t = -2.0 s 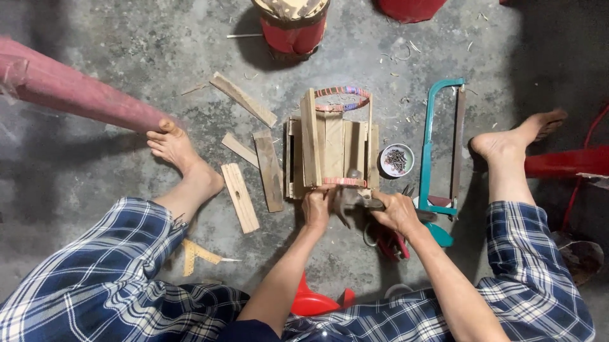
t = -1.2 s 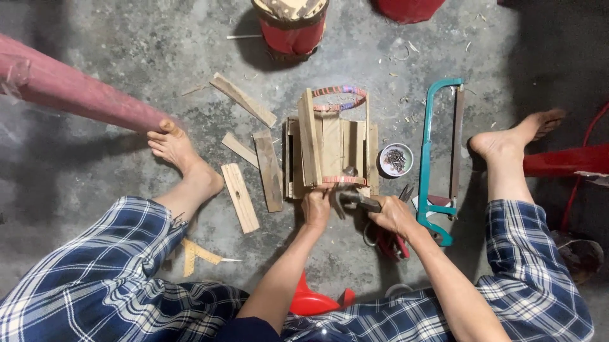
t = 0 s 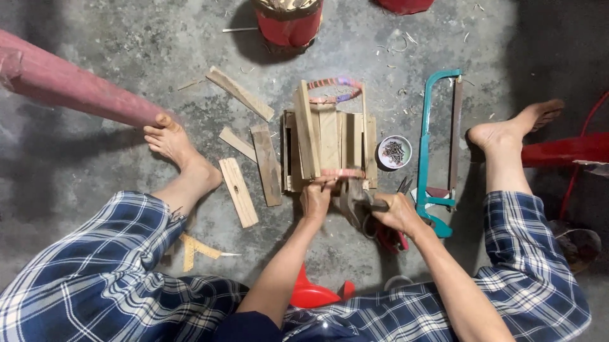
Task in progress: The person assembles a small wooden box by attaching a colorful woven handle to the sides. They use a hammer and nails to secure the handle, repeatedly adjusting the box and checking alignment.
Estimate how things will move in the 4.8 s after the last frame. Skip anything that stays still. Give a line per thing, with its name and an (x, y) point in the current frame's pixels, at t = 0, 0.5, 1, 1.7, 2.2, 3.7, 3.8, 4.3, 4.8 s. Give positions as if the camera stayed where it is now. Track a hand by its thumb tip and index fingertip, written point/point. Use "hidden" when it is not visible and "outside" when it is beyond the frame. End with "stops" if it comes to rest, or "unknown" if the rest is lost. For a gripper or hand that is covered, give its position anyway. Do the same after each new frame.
wooden slat frame with colorful woven hoops: (331, 130) (349, 131) (306, 121) (304, 121) (304, 124) (347, 134) (347, 134) (347, 131) (332, 130)
claw hammer: (378, 204) (376, 236) (375, 237) (375, 236) (374, 235) (373, 205) (373, 203) (362, 230) (357, 240)
left hand: (334, 183)/(336, 182) (334, 187)/(334, 178) (329, 179)/(323, 177) (331, 174)/(324, 177) (290, 179)/(268, 173) (312, 168)/(312, 157) (312, 168)/(312, 157) (312, 167)/(310, 157) (301, 163)/(294, 148)
right hand: (374, 213)/(376, 211) (375, 243)/(382, 239) (378, 244)/(382, 239) (376, 242)/(377, 235) (377, 242)/(377, 237) (364, 212)/(369, 206) (363, 209)/(367, 202) (365, 235)/(363, 225) (354, 252)/(359, 239)

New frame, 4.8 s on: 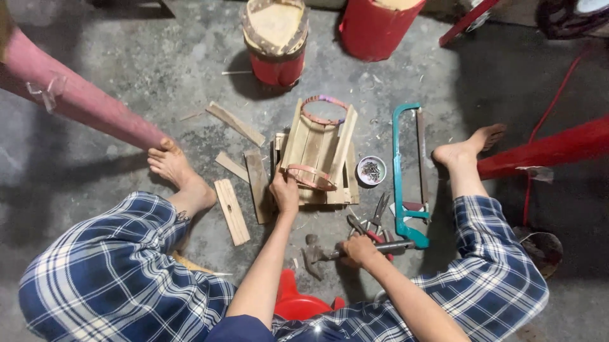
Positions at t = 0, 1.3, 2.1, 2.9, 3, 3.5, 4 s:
wooden slat frame with colorful woven hoops: (317, 144) (323, 173) (330, 164) (329, 163) (330, 163) (329, 160) (326, 158)
claw hammer: (346, 251) (355, 260) stops
left hand: (290, 172)/(284, 159) (307, 178)/(291, 158) (323, 193)/(327, 180) (317, 188)/(321, 175) (322, 189)/(322, 175) (326, 188)/(327, 178) (315, 185)/(316, 179)
right hand: (343, 261)/(348, 249) (340, 205)/(342, 189) (347, 198)/(347, 188) (324, 189)/(330, 185) (324, 188)/(330, 184) (329, 185)/(332, 180) (326, 183)/(334, 178)

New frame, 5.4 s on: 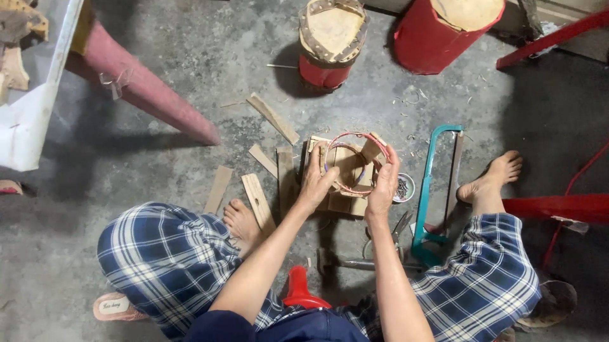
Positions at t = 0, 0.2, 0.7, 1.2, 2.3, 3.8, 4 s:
wooden slat frame with colorful woven hoops: (353, 166) (356, 171) (359, 175) (361, 172) (356, 173) (366, 167) (376, 160)
pale wooden slat with a dark knot: (258, 203) (258, 203) (258, 203) (259, 202) (235, 183) (221, 181) (221, 181)
left hand: (339, 170)/(326, 142) (342, 167)/(324, 141) (213, 160)/(210, 155) (258, 191)/(241, 191) (231, 171)/(230, 169) (295, 174)/(256, 153) (288, 200)/(261, 183)
right hand: (391, 164)/(389, 145) (392, 171)/(394, 152) (412, 170)/(407, 156) (431, 172)/(423, 166) (422, 179)/(416, 175) (413, 168)/(411, 158) (418, 162)/(414, 157)

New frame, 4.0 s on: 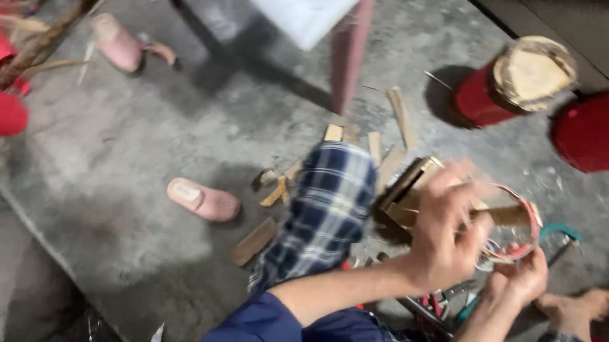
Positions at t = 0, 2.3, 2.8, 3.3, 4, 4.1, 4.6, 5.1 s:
wooden slat frame with colorful woven hoops: (497, 223) (446, 243) (446, 243) (446, 243) (445, 227) (441, 225) (447, 226) (453, 228)
right hand: (534, 249)/(532, 242) (509, 288)/(506, 278) (510, 286)/(507, 274) (518, 287)/(515, 276) outside outside outside outside

